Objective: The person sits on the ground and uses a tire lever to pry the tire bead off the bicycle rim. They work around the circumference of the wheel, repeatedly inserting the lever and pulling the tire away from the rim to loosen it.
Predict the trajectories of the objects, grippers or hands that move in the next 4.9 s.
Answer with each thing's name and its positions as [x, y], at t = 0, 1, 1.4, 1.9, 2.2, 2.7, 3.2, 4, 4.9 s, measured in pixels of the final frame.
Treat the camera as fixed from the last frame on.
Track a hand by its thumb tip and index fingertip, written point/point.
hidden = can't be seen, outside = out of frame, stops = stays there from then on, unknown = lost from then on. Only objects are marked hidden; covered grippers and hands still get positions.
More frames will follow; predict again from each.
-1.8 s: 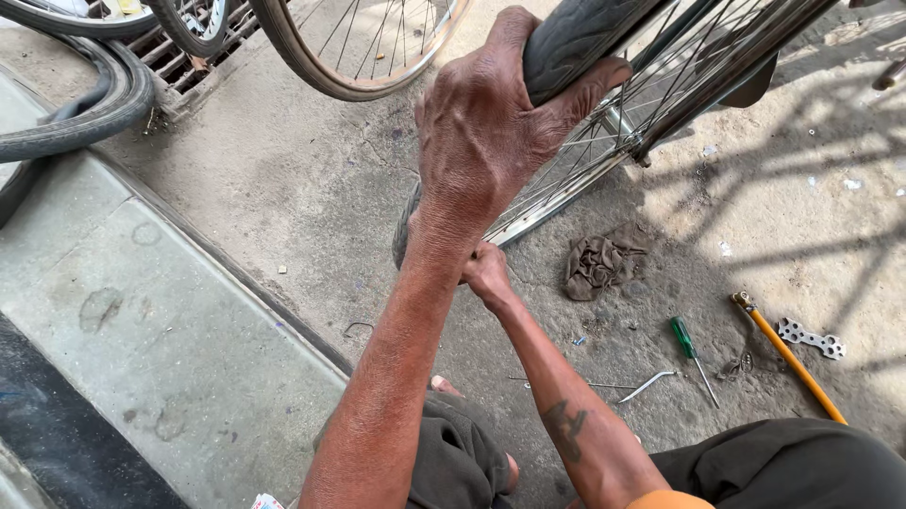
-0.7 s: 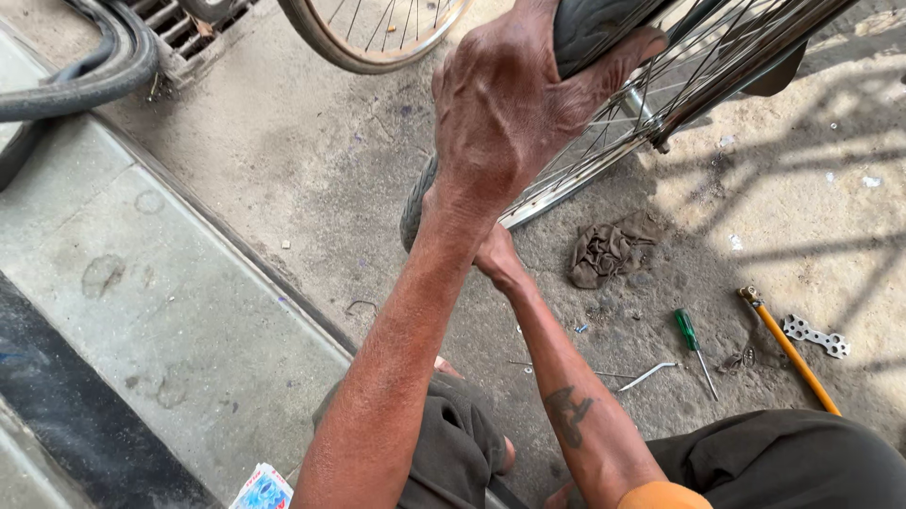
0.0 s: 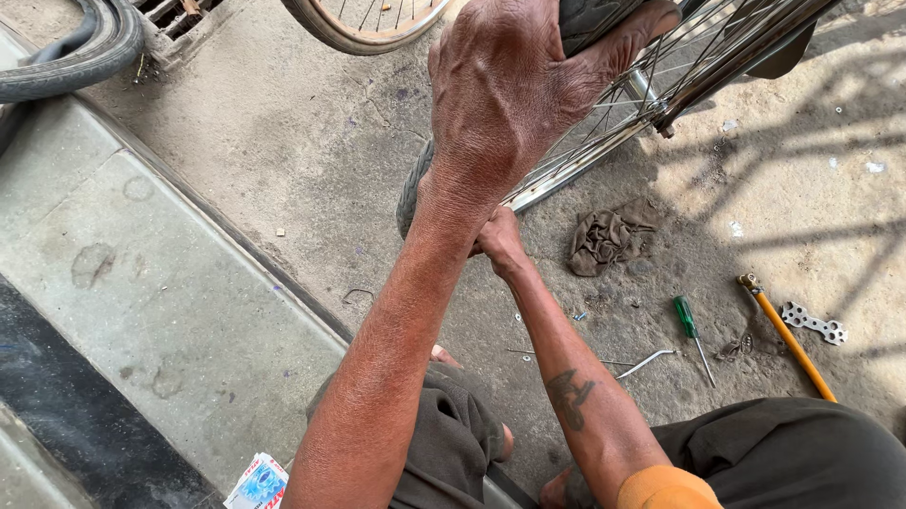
bicycle front wheel with black tire: [609, 92] [606, 98] [591, 91] [591, 91] [591, 91] [591, 91] [591, 91] [618, 66] [622, 69]
metal tire lever: [646, 362] [646, 362] [646, 362] [646, 362] [646, 362] [646, 362] [646, 362] [637, 372] [741, 318]
small dark valve pin: hidden [506, 224] [619, 245] [402, 348] [309, 392] [210, 439] [213, 440] stops
left hand: [597, 34]/outside [602, 19]/outside [634, 266]/[611, 245] [471, 374]/[500, 359] [328, 449]/[368, 446] [200, 457]/[193, 458] [208, 308]/[195, 278] [603, 56]/[512, 66] [599, 54]/[515, 56]
right hand: [458, 209]/[455, 221] [520, 219]/[513, 212] [645, 258]/[639, 246] [572, 357]/[567, 339] [468, 467]/[426, 435] outside [726, 370]/[714, 351] [641, 355]/[640, 351] [757, 324]/[753, 333]

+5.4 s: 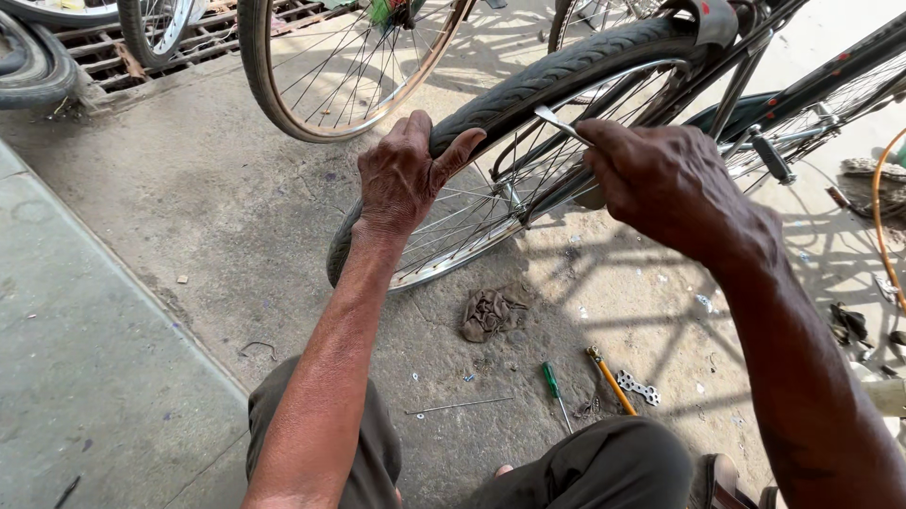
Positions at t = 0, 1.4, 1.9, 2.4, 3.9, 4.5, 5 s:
bicycle front wheel with black tire: [503, 170] [468, 205] [482, 194] [493, 185] [525, 136] [503, 156] [500, 165]
metal tire lever: [565, 127] [526, 123] hidden hidden [573, 176] [599, 78] [572, 111]
left hand: [474, 139]/[429, 147] [518, 116]/[488, 101] unknown
right hand: [593, 158]/[583, 143] [564, 155]/[535, 108] [562, 164]/[539, 138] unknown

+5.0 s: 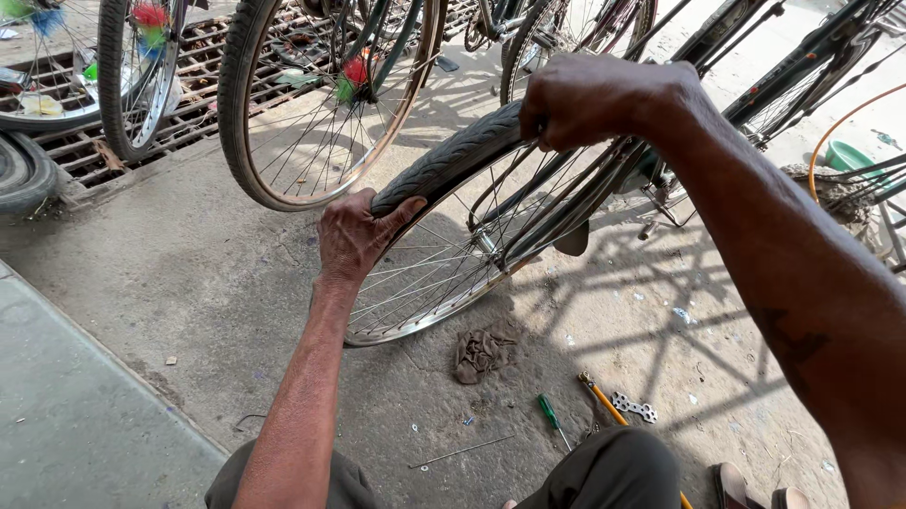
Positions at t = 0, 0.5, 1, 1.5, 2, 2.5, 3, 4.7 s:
bicycle front wheel with black tire: [474, 226] [479, 221] [460, 223] [467, 223] [458, 213] [465, 217] [487, 219] hidden
metal tire lever: [530, 174] [516, 196] [521, 146] [520, 150] [520, 153] [509, 169] [499, 184] hidden
green-handled screwdriver: [553, 420] [553, 420] [553, 420] [553, 420] [553, 420] [553, 420] [553, 420] [579, 453]
left hand: [418, 208]/[371, 228] [454, 189]/[407, 189] [471, 171]/[425, 179] [470, 174]/[423, 183] [471, 173]/[431, 182] [469, 181]/[424, 183] [468, 202]/[423, 190] unknown
right hand: [558, 128]/[550, 138] [548, 188]/[532, 185] [540, 139]/[537, 150] [541, 169]/[522, 167] [531, 164]/[510, 147] [524, 204]/[511, 159] [498, 209]/[511, 168] [531, 417]/[542, 402]

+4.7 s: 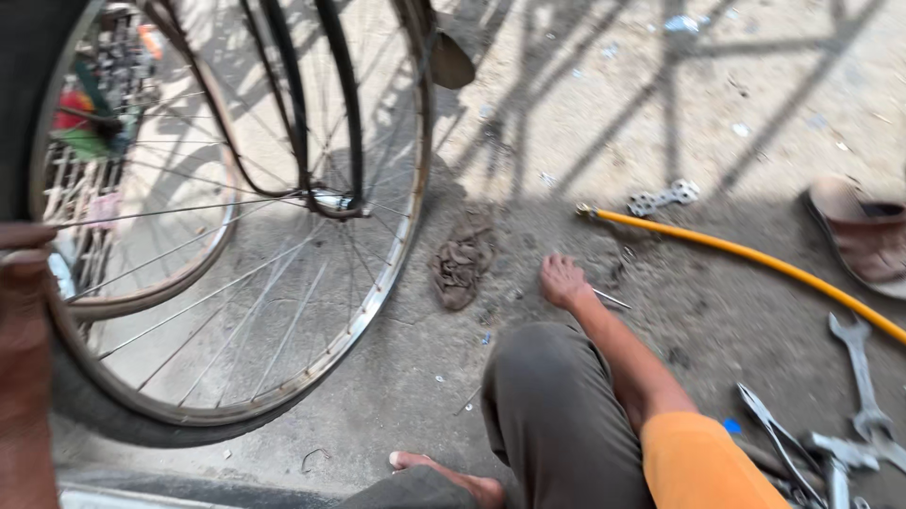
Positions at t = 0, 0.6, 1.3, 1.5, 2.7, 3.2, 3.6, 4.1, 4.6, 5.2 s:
bicycle front wheel with black tire: hidden [194, 257] [190, 318] [181, 305] [208, 293] [194, 287] [193, 279] [195, 266] [279, 224] [259, 206]
metal tire lever: hidden [143, 188] [193, 200] [196, 191] [219, 173] [201, 179] [175, 180] [168, 198] [226, 198] [268, 197]
green-handled screwdriver: [602, 297] [533, 260] hidden outside outside outside [127, 422] [213, 341] [222, 329] [208, 328]
right hand: [543, 286]/[547, 261] [623, 222]/[601, 201] [224, 450]/[178, 409] [215, 431]/[206, 367] [308, 358]/[217, 360] [351, 324]/[256, 338] [320, 309]/[269, 295] [279, 313]/[262, 259] [278, 288]/[268, 274] [289, 293]/[274, 264]

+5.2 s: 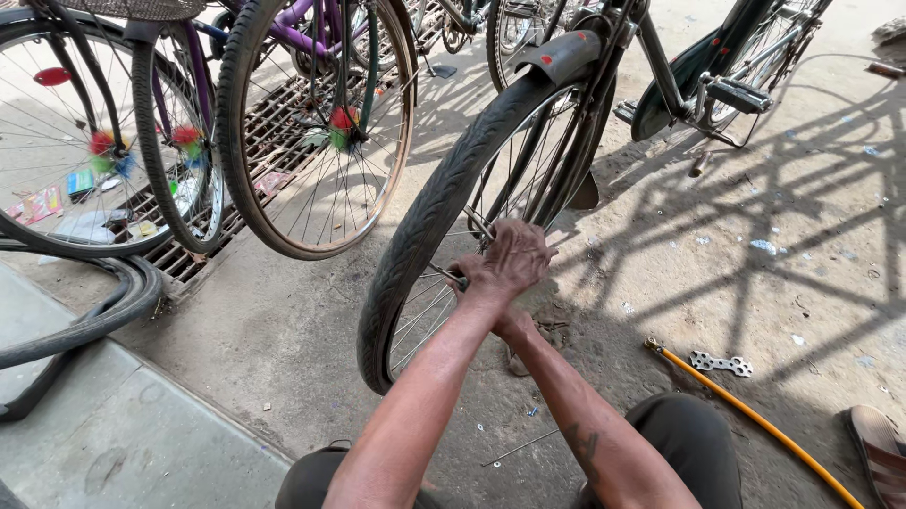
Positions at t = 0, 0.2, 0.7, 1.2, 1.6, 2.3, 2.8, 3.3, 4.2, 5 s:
green-handled screwdriver: [450, 276] [447, 276] [440, 272] [464, 276] [469, 270] [479, 266] [474, 271] [474, 277] [466, 273] [440, 289]
left hand: [564, 254]/[523, 249] [568, 237]/[517, 211] [579, 233]/[526, 223] [492, 136]/[482, 120] [472, 206]/[451, 137] [474, 201]/[454, 128] [470, 214]/[447, 126] [478, 215]/[438, 129] [461, 211]/[443, 132] [467, 209]/[450, 128]
right hand: [451, 290]/[453, 267] [454, 291]/[460, 266] [464, 292]/[479, 263] [462, 288]/[500, 221] [466, 283]/[492, 211] [479, 278]/[502, 208] [476, 282]/[495, 218] [489, 286]/[512, 225] [463, 289]/[469, 220] [439, 306]/[433, 283]

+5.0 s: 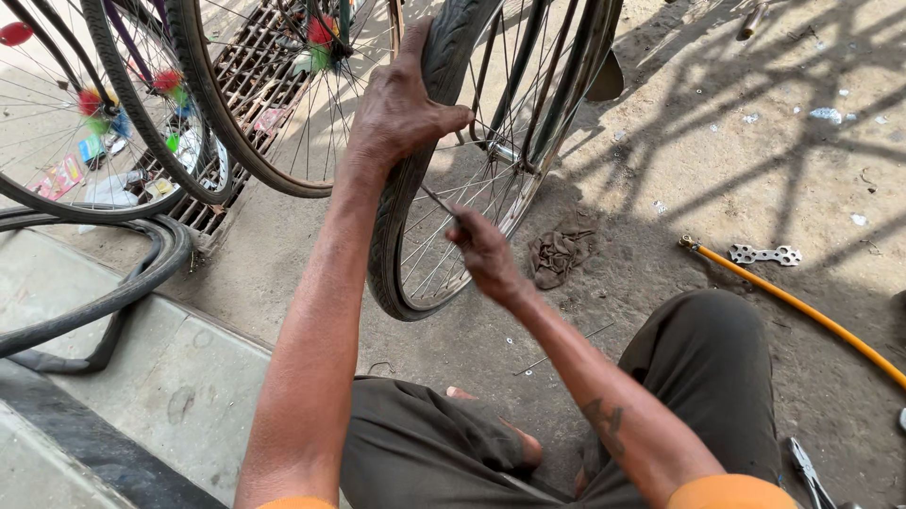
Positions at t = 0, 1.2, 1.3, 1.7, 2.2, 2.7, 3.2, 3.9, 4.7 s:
bicycle front wheel with black tire: [474, 148] [544, 194] [547, 199] [562, 205] [546, 188] [511, 175] [489, 173] [515, 206] [570, 223]
green-handled screwdriver: [447, 209] [525, 382] [530, 383] [547, 379] [568, 343] [541, 301] [496, 241] [520, 391] [563, 399]
left hand: [463, 114]/[429, 15] [573, 160]/[539, 100] [585, 157]/[553, 107] [606, 160]/[570, 119] [588, 154]/[553, 114] [531, 140]/[492, 84] [497, 130]/[450, 65] [537, 139]/[525, 109] [597, 144]/[583, 129]
right hand: [448, 227]/[439, 203] [535, 412]/[528, 368] [539, 407]/[531, 365] [553, 404]/[546, 363] [576, 372]/[567, 325] [551, 332]/[525, 289] [514, 246]/[493, 236] [531, 419]/[517, 380] [576, 432]/[561, 393]

